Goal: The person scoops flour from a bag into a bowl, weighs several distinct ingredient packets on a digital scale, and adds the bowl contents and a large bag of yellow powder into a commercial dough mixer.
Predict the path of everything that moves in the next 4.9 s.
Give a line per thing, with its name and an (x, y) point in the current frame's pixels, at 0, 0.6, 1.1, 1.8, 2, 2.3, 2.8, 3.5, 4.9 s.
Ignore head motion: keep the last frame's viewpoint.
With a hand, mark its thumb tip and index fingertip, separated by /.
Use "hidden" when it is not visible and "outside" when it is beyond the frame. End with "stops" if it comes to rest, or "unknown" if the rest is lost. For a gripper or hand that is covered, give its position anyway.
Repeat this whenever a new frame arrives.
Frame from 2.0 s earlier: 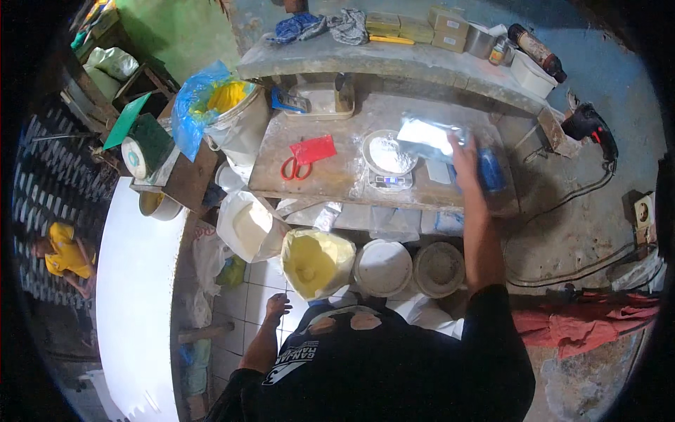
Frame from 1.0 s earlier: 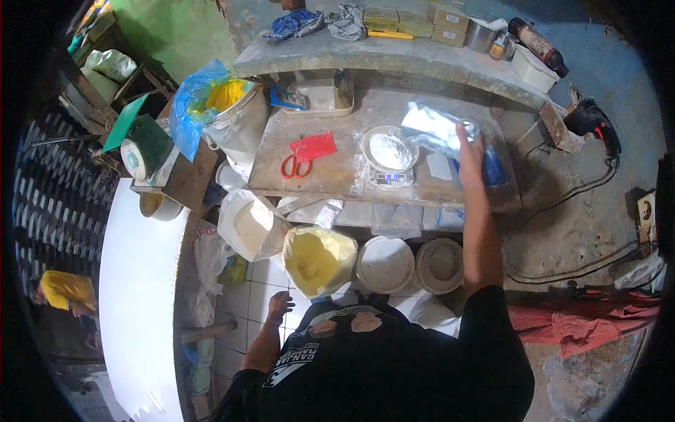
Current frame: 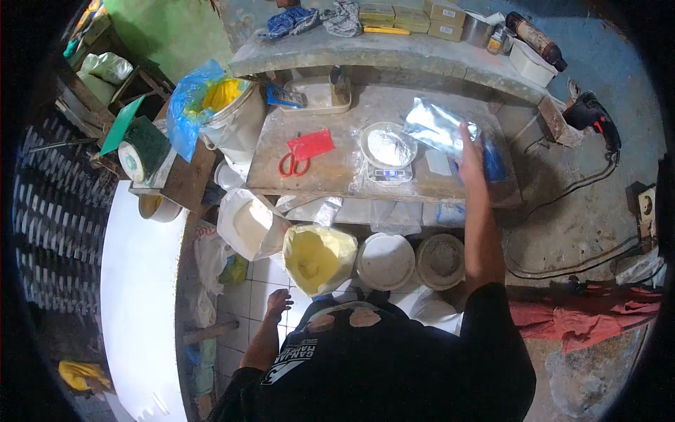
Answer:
silver foil pouch: (439, 128) (434, 133) (440, 129) (440, 129) (443, 125) (438, 136) (442, 128) (446, 134) (316, 87)
left hand: (288, 290)/(288, 291) (285, 290)/(287, 290) (285, 289)/(287, 289) (285, 289)/(286, 290) (285, 288)/(287, 289) (285, 288)/(286, 289) (281, 272)/(283, 271) (285, 255)/(286, 254) (313, 78)/(308, 85)
right hand: (464, 125)/(465, 127) (457, 128)/(466, 128) (465, 128)/(466, 131) (465, 128)/(464, 131) (467, 125)/(462, 127) (462, 131)/(465, 133) (471, 134)/(459, 134) (474, 137)/(466, 140) (381, 248)/(372, 249)

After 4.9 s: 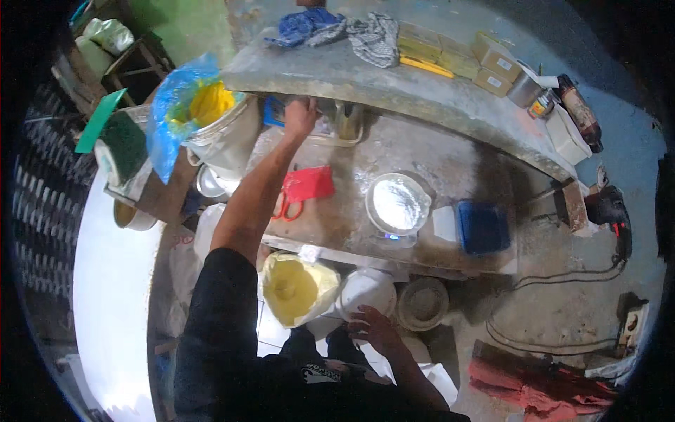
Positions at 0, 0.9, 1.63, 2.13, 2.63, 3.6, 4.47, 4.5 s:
translucent plastic bowl: (399, 204) (393, 202) (338, 382) outside outside outside (414, 335) (411, 323)
left hand: (320, 102)/(312, 108) (291, 340)/(287, 328) (255, 339)/(257, 337) (278, 397)/(281, 394) (246, 421)/(245, 416) (226, 417)/(227, 414) (246, 345)/(250, 342) (241, 341)/(245, 338)
right hand: (369, 312)/(359, 308) (411, 210)/(411, 221) (334, 388)/(336, 388) outside outside outside (430, 356)/(438, 349) (433, 341)/(442, 333)

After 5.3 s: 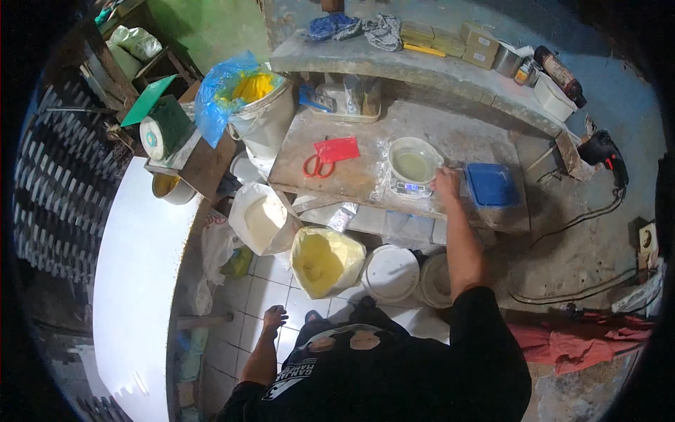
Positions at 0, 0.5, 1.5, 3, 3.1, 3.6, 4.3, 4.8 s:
large metal scoop: (315, 272) (315, 272) (324, 279) (320, 280) (318, 277) (334, 266) (401, 172) (428, 151)
left hand: (283, 307)/(284, 307) (281, 309)/(281, 309) (293, 337)/(284, 325) (297, 339)/(289, 327) (297, 339)/(290, 326) (274, 324)/(266, 312) (266, 286)/(255, 279) (292, 305)/(281, 300)
right hand: (436, 167)/(434, 172) (400, 174)/(396, 182) (324, 282)/(328, 283) (329, 279)/(332, 278) (328, 278)/(332, 277) (350, 271)/(357, 272) (432, 178)/(433, 178) (449, 137)/(451, 134)

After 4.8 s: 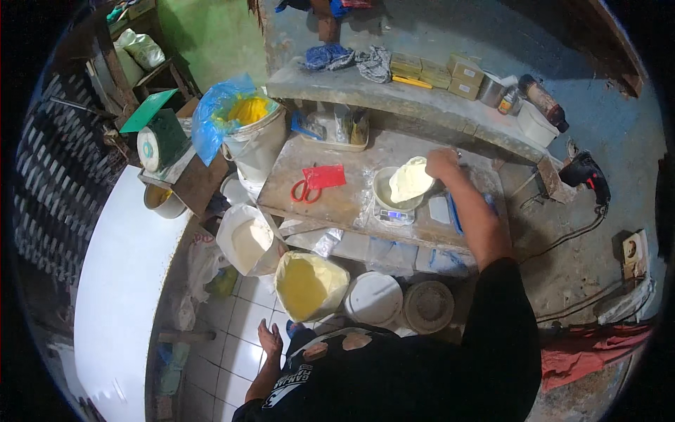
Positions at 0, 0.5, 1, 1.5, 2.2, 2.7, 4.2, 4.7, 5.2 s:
large metal scoop: (411, 179) (418, 175) (423, 183) (436, 183) (433, 179) (433, 179) (435, 180) (426, 182) (435, 181)
right hand: (433, 165)/(434, 163) (444, 160)/(445, 158) (451, 179)/(454, 174) (460, 186)/(466, 192) (459, 180)/(463, 186) (458, 179)/(463, 185) (458, 181)/(463, 187) (450, 178)/(455, 178) (461, 179)/(465, 180)

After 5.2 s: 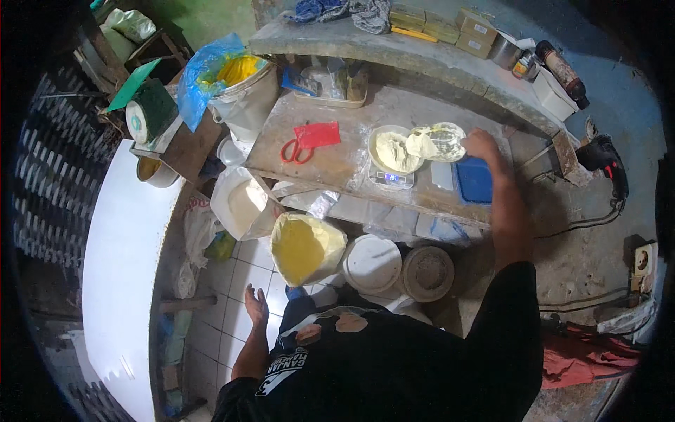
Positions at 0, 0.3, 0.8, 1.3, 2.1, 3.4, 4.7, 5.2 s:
large metal scoop: (437, 142) (433, 143) (438, 142) (440, 142) (432, 140) (396, 206) hidden (281, 258)
left hand: (260, 291)/(250, 286) (260, 290)/(250, 285) (258, 292)/(248, 288) (255, 289)/(245, 283) (257, 291)/(248, 286) (248, 291)/(240, 285) (245, 316)/(241, 311) (327, 309)/(326, 303)
right hand: (466, 142)/(470, 143) (460, 148)/(465, 147) (461, 151)/(463, 160) (464, 148)/(467, 155) (460, 147)/(464, 155) (422, 208)/(426, 218) (306, 293)/(309, 292) (290, 267)/(292, 261)

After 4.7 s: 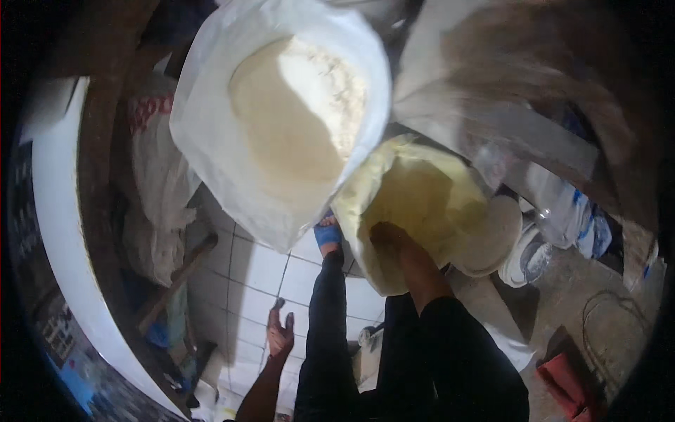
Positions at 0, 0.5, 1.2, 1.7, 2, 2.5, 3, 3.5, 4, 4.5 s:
white round bucket lid: (491, 236) (491, 236) (492, 285) (456, 283) (452, 277) (452, 274) (452, 276) (455, 296) (487, 335) (479, 345)
small yellow scoop: hidden hidden hidden hidden hidden hidden (438, 210) (480, 264) (599, 355) hidden
left hand: (291, 315)/(282, 303) (418, 294)/(417, 280) (466, 278)/(471, 260) (439, 265)/(461, 250) (433, 267)/(454, 249) (431, 266)/(454, 249) (433, 265)/(454, 248) (437, 289)/(456, 275) (469, 324)/(507, 304) (433, 348)/(464, 318)
right hand: (375, 238)/(377, 234) (383, 232)/(385, 215) (532, 290)/(526, 282) (467, 218)/(466, 219) (453, 216)/(452, 217) (431, 217)/(435, 211) (436, 220)/(445, 205) (494, 265)/(490, 254) (600, 362)/(609, 342) unknown

